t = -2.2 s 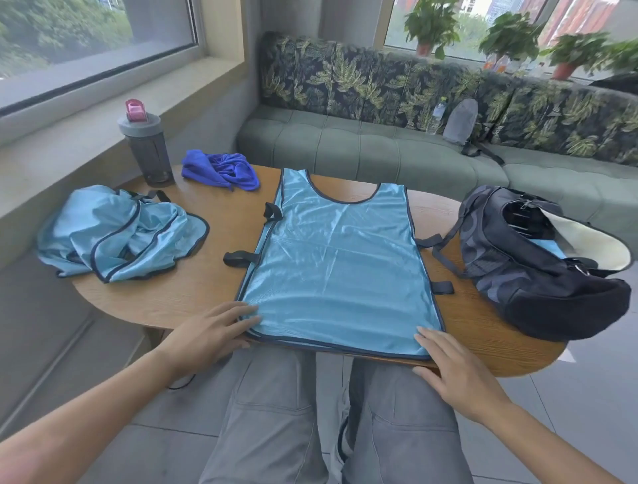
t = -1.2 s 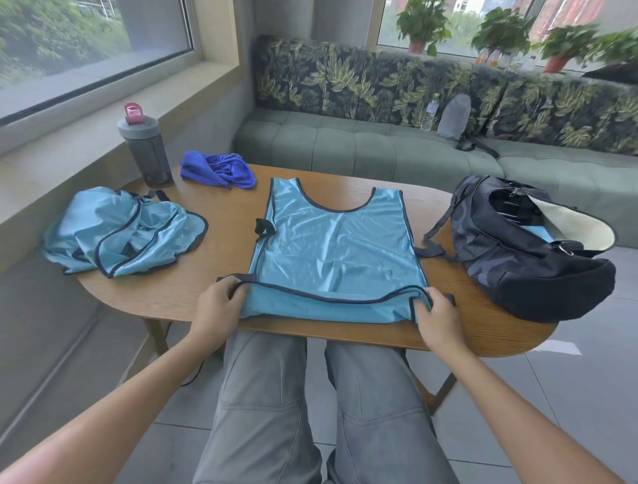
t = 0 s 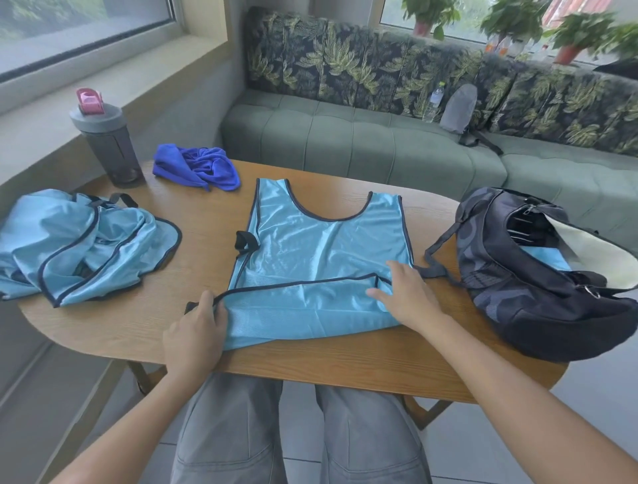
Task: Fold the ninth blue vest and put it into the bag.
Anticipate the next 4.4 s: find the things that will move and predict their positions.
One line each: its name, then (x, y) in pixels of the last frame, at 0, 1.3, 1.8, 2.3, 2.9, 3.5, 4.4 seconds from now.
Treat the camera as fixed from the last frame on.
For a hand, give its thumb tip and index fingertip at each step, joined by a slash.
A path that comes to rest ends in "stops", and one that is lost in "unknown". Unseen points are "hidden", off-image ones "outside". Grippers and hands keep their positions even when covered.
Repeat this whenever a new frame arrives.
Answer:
light blue vest with black trim: (321, 271) (323, 270) (326, 272) (336, 339) (340, 367) (331, 347) (323, 284)
left hand: (218, 307)/(210, 314) (217, 309)/(208, 315) (219, 301)/(213, 312) (202, 412)/(212, 417) (205, 408)/(195, 420) (197, 324)/(191, 331) (274, 208)/(261, 213)
right hand: (370, 287)/(388, 263) (379, 290)/(385, 283) (420, 268)/(409, 267) (477, 431)/(454, 405) (482, 466)/(487, 460) (481, 379)/(470, 368) (401, 230)/(405, 235)

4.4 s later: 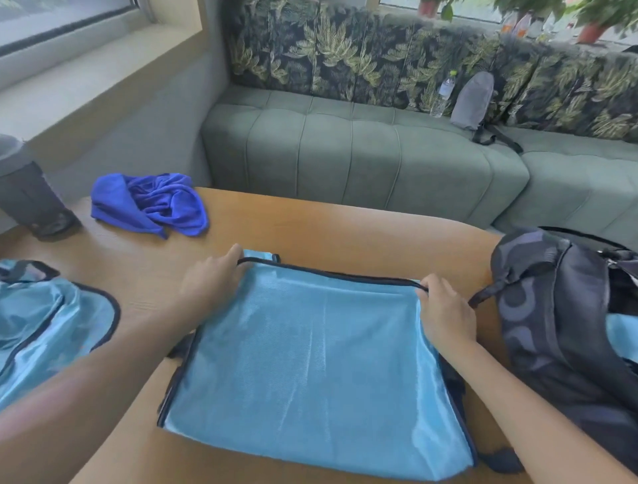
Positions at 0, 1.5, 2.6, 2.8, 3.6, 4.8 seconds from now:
light blue vest with black trim: (319, 367) (308, 305) (314, 368) (324, 370) (322, 378) outside
left hand: (251, 261)/(234, 268) (167, 353)/(182, 348) outside (255, 417)/(263, 418) outside/(231, 475) outside
right hand: (421, 287)/(427, 293) (439, 373)/(429, 363) (425, 337)/(409, 301) (394, 405)/(371, 382) outside/(379, 465) outside

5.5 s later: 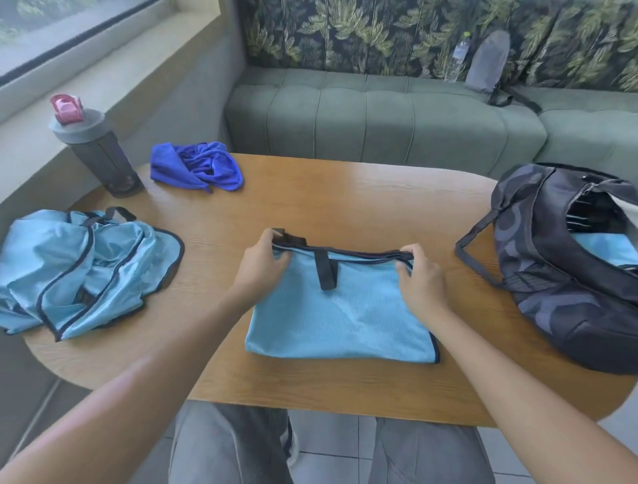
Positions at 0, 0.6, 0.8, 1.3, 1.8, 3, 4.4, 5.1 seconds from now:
light blue vest with black trim: (341, 304) (335, 318) (337, 320) (319, 337) (315, 346) (304, 336) (313, 354) (314, 315)
left hand: (288, 250)/(282, 242) (308, 295)/(293, 271) (308, 297)/(297, 267) (307, 288)/(312, 277) (320, 297)/(319, 284) (330, 302)/(355, 283) (259, 418)/(285, 384) (265, 289)/(257, 303)
right hand: (400, 263)/(401, 257) (325, 284)/(311, 265) (328, 276)/(319, 249) (356, 278)/(348, 248) (350, 280)/(349, 269) (374, 234)/(384, 240) (378, 403)/(355, 381) (366, 292)/(370, 313)

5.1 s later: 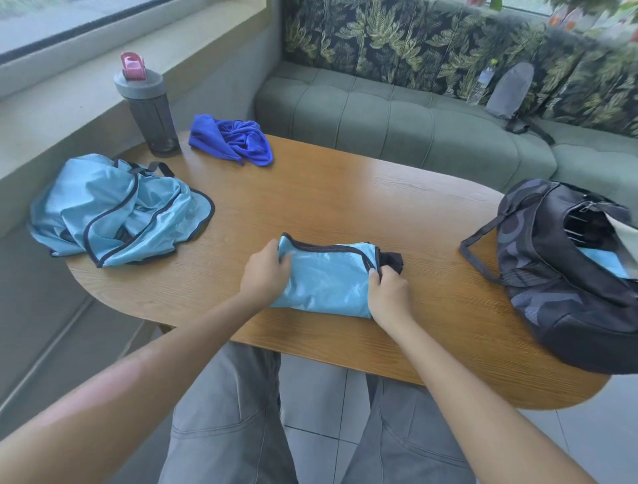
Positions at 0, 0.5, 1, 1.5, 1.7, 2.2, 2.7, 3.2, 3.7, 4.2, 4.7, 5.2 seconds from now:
light blue vest with black trim: (327, 281) (329, 281) (338, 281) (339, 282) (339, 282) (342, 282) (340, 281) (342, 278) (347, 281) (348, 298) (347, 310) (345, 311)
left hand: (287, 252)/(278, 263) (291, 249)/(282, 231) (326, 278)/(331, 254) (325, 278)/(331, 254) (326, 277)/(331, 254) (324, 278)/(330, 255) (325, 278)/(330, 255) (326, 277)/(330, 254) (334, 289)/(324, 264) (313, 289)/(338, 275) (304, 326)/(338, 293) (311, 343)/(345, 318)
right hand: (377, 268)/(378, 286) (379, 275)/(382, 267) (369, 332)/(351, 298) (382, 301)/(372, 282) (387, 300)/(378, 284) (386, 315)/(383, 283) (388, 308)/(380, 294) (392, 295)/(391, 291) (365, 294)/(363, 270) (380, 286)/(371, 272) (365, 380)/(367, 315) (375, 359)/(373, 326)

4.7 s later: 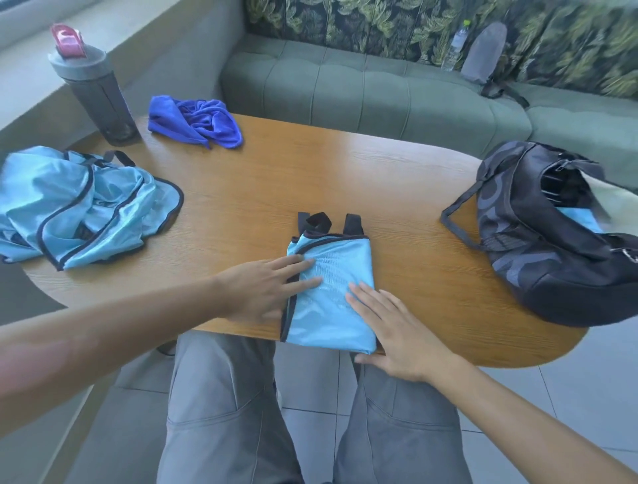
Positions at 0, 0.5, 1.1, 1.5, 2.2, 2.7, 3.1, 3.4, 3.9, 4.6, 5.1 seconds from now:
light blue vest with black trim: (331, 289) (327, 291) (325, 263) (318, 258) (328, 264) (331, 258) (321, 250) (315, 230) (350, 261) (565, 217) (623, 203)
left hand: (288, 309)/(320, 273) (295, 326)/(328, 298) (305, 256)/(299, 264) (294, 238)/(277, 267) (303, 254)/(328, 236) (303, 255)/(318, 246) (329, 294)/(319, 251) (312, 259)/(309, 227) (355, 238)/(359, 246) (518, 203)/(511, 209) (587, 182)/(592, 184)
right hand: (354, 357)/(351, 292) (362, 335)/(357, 303) (357, 262)/(357, 274) (348, 238)/(355, 251) (347, 236)/(361, 220) (350, 236)/(370, 235) (332, 250)/(340, 254) (317, 223)/(313, 228) (365, 233)/(358, 195) (598, 199)/(604, 197) outside/(627, 198)

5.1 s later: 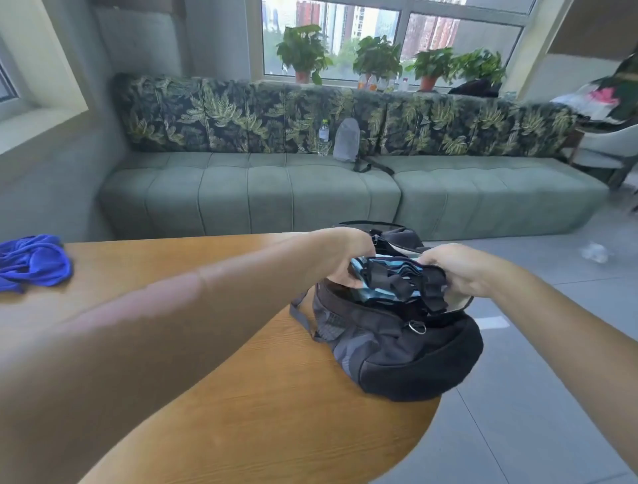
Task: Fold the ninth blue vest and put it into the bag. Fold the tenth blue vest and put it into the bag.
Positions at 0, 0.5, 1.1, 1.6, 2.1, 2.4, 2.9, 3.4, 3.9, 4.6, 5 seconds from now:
light blue vest with black trim: outside outside outside outside outside outside outside outside outside outside (99, 359)
left hand: (370, 263)/(371, 266) (359, 280)/(362, 275) (361, 290)/(359, 295) (273, 287)/(278, 287) outside outside outside (23, 463)/(43, 437) outside outside (55, 353)/(26, 374)
right hand: (422, 267)/(414, 266) (411, 285)/(401, 279) (414, 295)/(402, 289) (328, 259)/(317, 252) (123, 348)/(108, 340) (15, 402)/(5, 393) (80, 395)/(64, 391) (126, 382)/(114, 377) (75, 432)/(76, 440) (146, 256)/(144, 248) (227, 386)/(231, 363)

